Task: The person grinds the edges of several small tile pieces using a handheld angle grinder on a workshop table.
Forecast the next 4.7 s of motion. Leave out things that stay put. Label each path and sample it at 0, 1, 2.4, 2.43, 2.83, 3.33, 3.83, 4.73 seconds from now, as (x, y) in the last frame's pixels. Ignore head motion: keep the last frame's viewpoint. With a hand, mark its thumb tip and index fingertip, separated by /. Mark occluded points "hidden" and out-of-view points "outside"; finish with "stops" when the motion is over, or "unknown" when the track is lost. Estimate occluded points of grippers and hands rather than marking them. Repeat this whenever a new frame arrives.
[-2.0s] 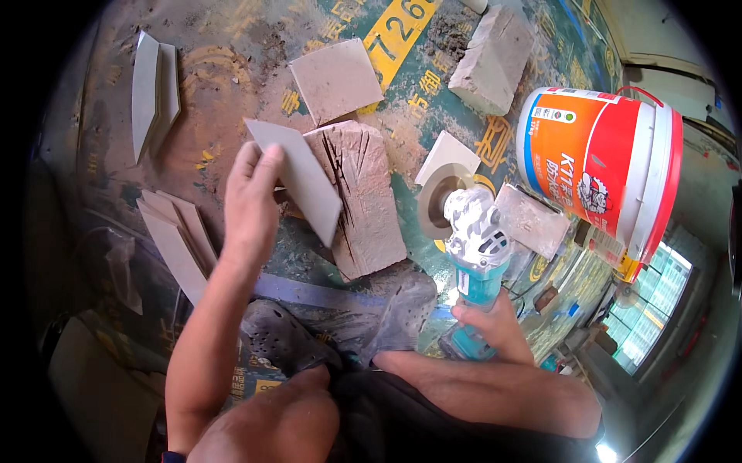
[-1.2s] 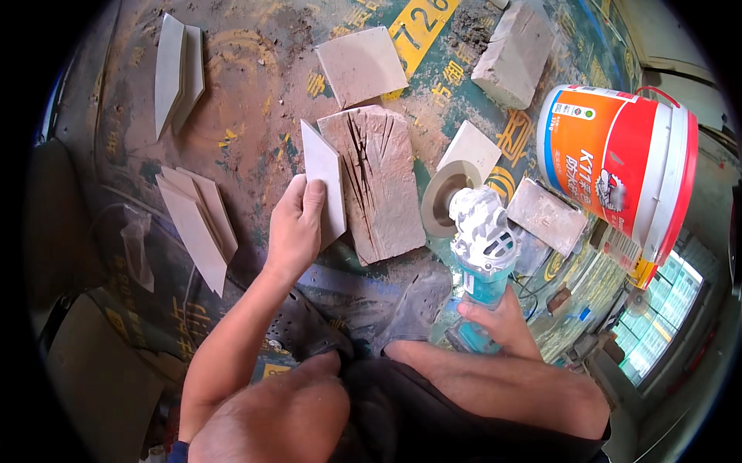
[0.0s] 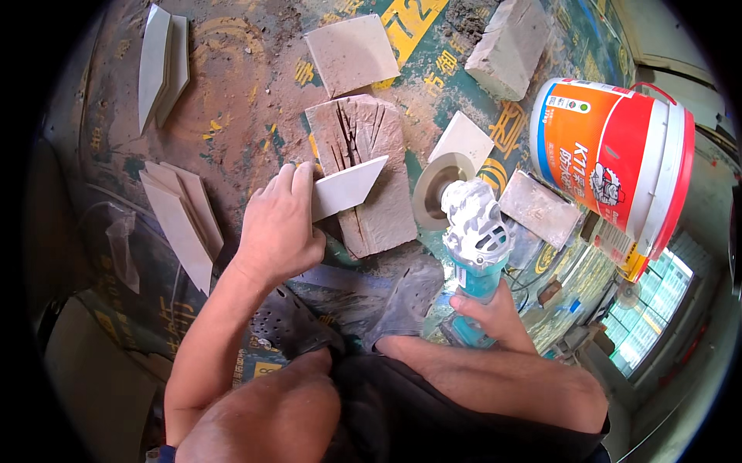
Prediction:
white trapezoid tile piece: (328, 194) (324, 195) (325, 195) (324, 195) (322, 196) (323, 196) (324, 197) (328, 210)
teal and white angle grinder: (478, 252) (432, 262) (450, 242) (451, 242) (436, 255) (428, 265) (506, 219) (486, 244)
left hand: (308, 225)/(310, 169) (294, 208)/(299, 187) (291, 209)/(297, 186) (291, 209)/(298, 186) (292, 208)/(298, 185) (291, 209)/(298, 185) (294, 206)/(300, 180) (312, 231)/(317, 229)
right hand: (455, 300)/(457, 289) (438, 306)/(438, 282) (448, 296)/(447, 278) (447, 297)/(446, 278) (445, 300)/(444, 276) (442, 305)/(442, 279) (477, 273)/(477, 270) (462, 294)/(463, 294)

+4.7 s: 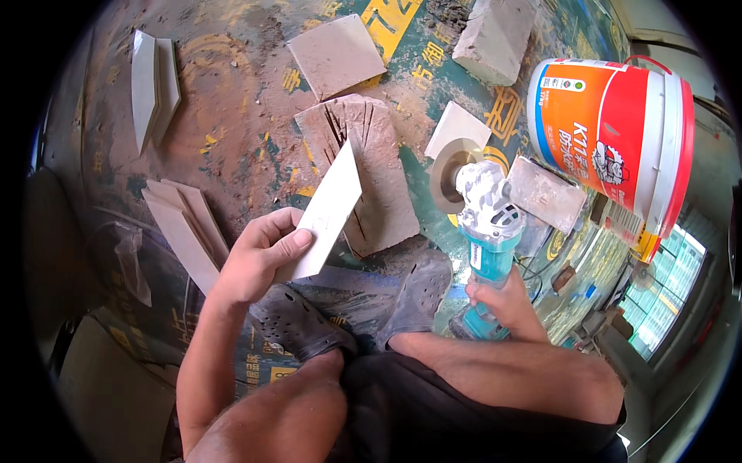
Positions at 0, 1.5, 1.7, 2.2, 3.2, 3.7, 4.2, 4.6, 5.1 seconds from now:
white trapezoid tile piece: (327, 212) (354, 194) (356, 194) (353, 193) (352, 194) (352, 193) (347, 188) (349, 193) (353, 186)
teal and white angle grinder: (492, 234) (458, 260) (463, 252) (448, 257) (455, 240) (457, 232) (442, 255) (450, 250) (431, 273)
left hand: (311, 234)/(318, 231) (332, 196)/(344, 225) (326, 194)/(340, 218) stops
right hand: (471, 286)/(472, 286) (455, 303)/(457, 281) (454, 299)/(457, 276) (446, 298)/(448, 277) (449, 289)/(452, 271) (447, 283)/(450, 267) (444, 294)/(446, 273) (445, 297)/(446, 273) (442, 307)/(441, 275)

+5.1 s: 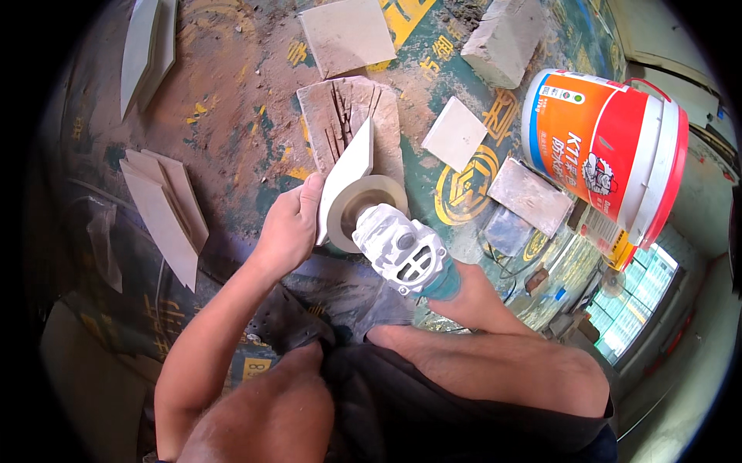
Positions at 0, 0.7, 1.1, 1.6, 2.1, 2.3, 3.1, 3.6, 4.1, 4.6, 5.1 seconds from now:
white trapezoid tile piece: (345, 171) (342, 172) (340, 175) (349, 181) (346, 180) (358, 165) (359, 156) stops
teal and white angle grinder: (417, 266) (421, 261) (428, 252) (475, 228) (492, 229) (491, 238) (431, 255) stops
left hand: (318, 174)/(327, 209) (316, 173)/(329, 213) (315, 173)/(329, 213) (320, 182)/(323, 212) (314, 214)/(301, 222) (318, 183)/(310, 205) (316, 171)/(330, 209) stops
right hand: (428, 301)/(426, 268) (427, 298)/(424, 266) (426, 297)/(424, 263) (447, 279)/(451, 268) (457, 277)/(461, 274) (453, 285)/(454, 277) (429, 292)/(432, 268) stops

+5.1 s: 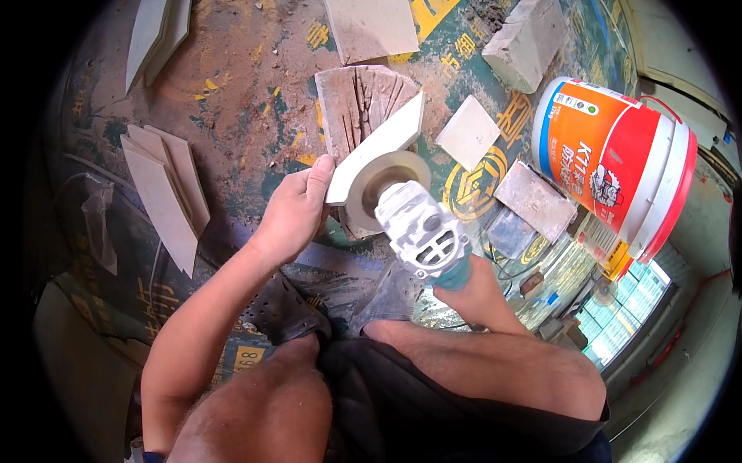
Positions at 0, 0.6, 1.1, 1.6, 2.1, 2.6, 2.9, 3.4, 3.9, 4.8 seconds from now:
teal and white angle grinder: (437, 251) (454, 236) (450, 239) (458, 232) (495, 218) (468, 248) (450, 264) (427, 263) stops
left hand: (327, 158)/(337, 203) (329, 159)/(337, 200) (326, 158)/(334, 205) (325, 159)/(333, 207) (328, 164)/(324, 192) (334, 179)/(316, 196) (333, 169)/(327, 204) (335, 168)/(335, 206) stops
right hand: (433, 288)/(437, 262) (436, 285)/(440, 262) (434, 286)/(438, 258) (438, 282)/(442, 259) (460, 266)/(465, 257) (447, 288)/(451, 273) (439, 297)/(442, 276) (432, 294)/(435, 268) stops

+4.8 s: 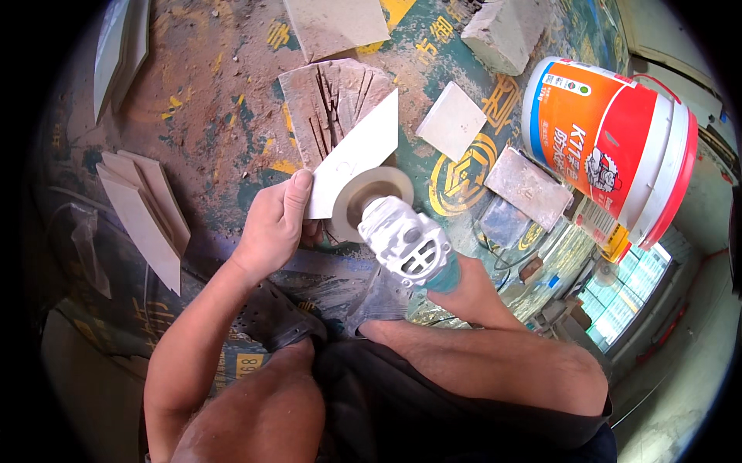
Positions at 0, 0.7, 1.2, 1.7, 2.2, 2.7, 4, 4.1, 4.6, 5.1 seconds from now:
teal and white angle grinder: (422, 260) (426, 253) (424, 255) (421, 254) (436, 239) (441, 235) (439, 240) (439, 241) (437, 243) (447, 234)

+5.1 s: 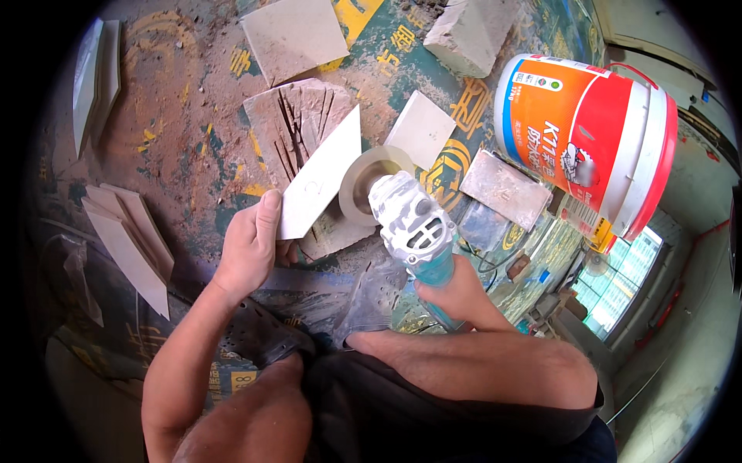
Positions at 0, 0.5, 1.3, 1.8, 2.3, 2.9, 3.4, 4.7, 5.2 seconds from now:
teal and white angle grinder: (423, 242) (415, 250) (407, 263) (396, 272) (393, 275) (393, 275) (399, 270) (408, 262) (399, 274)

